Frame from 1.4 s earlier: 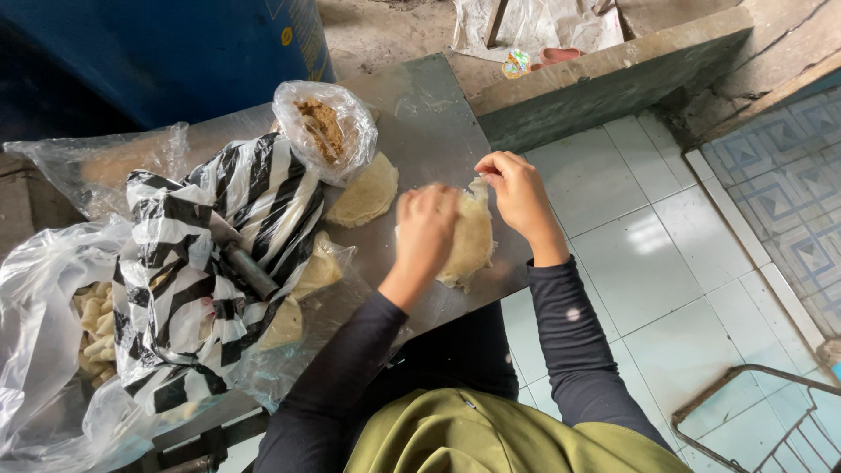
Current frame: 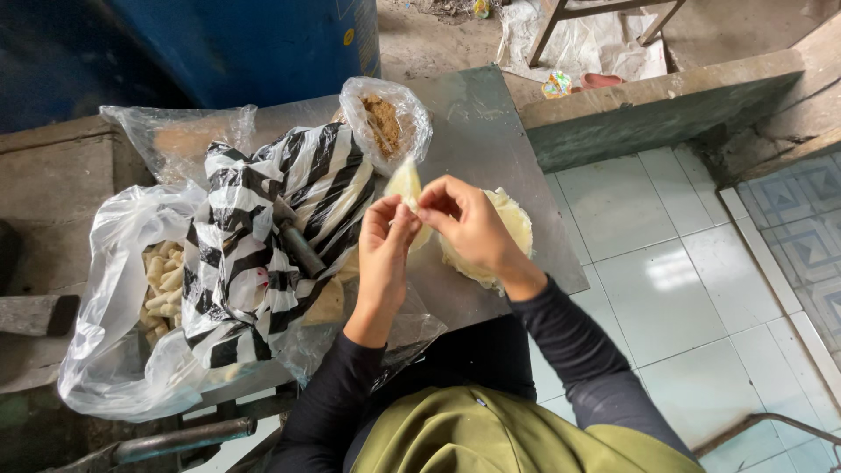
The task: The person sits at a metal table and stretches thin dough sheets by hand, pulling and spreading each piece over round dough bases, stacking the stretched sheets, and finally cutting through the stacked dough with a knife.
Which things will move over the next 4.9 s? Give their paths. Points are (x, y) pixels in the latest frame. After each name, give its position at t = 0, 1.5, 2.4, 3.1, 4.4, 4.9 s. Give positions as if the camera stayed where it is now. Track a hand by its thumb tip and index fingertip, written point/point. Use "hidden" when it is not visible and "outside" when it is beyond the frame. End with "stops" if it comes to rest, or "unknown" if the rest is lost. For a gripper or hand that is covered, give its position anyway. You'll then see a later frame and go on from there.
thin round dough sheet: (406, 194) (440, 249) (454, 262) (555, 225) (486, 239) (491, 236)
thin round dough sheet: (403, 194) (430, 246) (442, 264) (367, 235) (429, 260) (462, 232)
left hand: (403, 211)/(403, 203) (435, 252)/(431, 251) (437, 255)/(439, 250) (338, 226)/(344, 223) (461, 209)/(457, 209) (480, 211)/(468, 196)
right hand: (420, 213)/(420, 205) (452, 270)/(456, 238) (453, 269)/(447, 248) (617, 198)/(604, 196) (508, 217)/(518, 214) (504, 221)/(529, 184)

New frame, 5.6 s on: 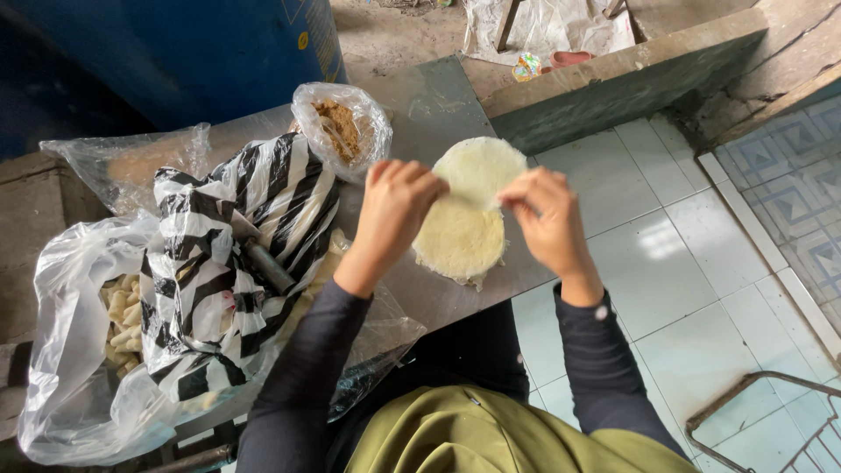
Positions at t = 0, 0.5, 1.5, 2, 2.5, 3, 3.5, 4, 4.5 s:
knife with gray metal handle: (259, 254) (259, 254) (259, 254) (259, 254) (251, 250) (368, 250) (488, 250) (482, 253) (471, 249)
thin round dough sheet: (478, 173) (460, 226) (460, 231) stops
left hand: (435, 195)/(438, 193) (424, 263)/(437, 255) (425, 203)/(427, 198) (427, 198)/(424, 192) (370, 251)/(363, 228) (353, 246)/(344, 222) (455, 228)/(506, 171) (420, 241)/(496, 201) (425, 242)/(491, 214)
right hand: (507, 200)/(505, 198) (500, 263)/(484, 263) (469, 195)/(470, 186) (460, 189)/(465, 182) (308, 255)/(290, 226) (294, 242)/(286, 223) (508, 262)/(493, 239) (493, 286)/(497, 250) (478, 283)/(476, 250)

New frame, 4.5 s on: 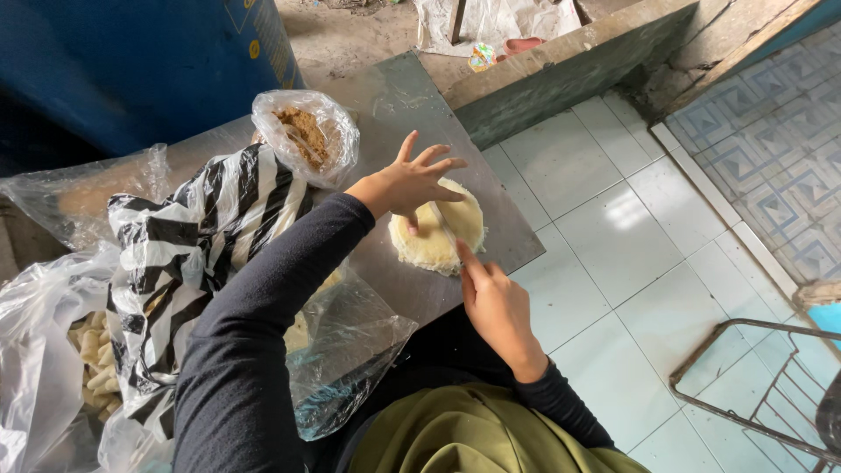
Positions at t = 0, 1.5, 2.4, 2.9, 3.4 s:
right hand: (464, 273)/(459, 241) (452, 267)/(447, 230) (458, 268)/(450, 233) (465, 282)/(460, 245) (466, 292)/(461, 254)

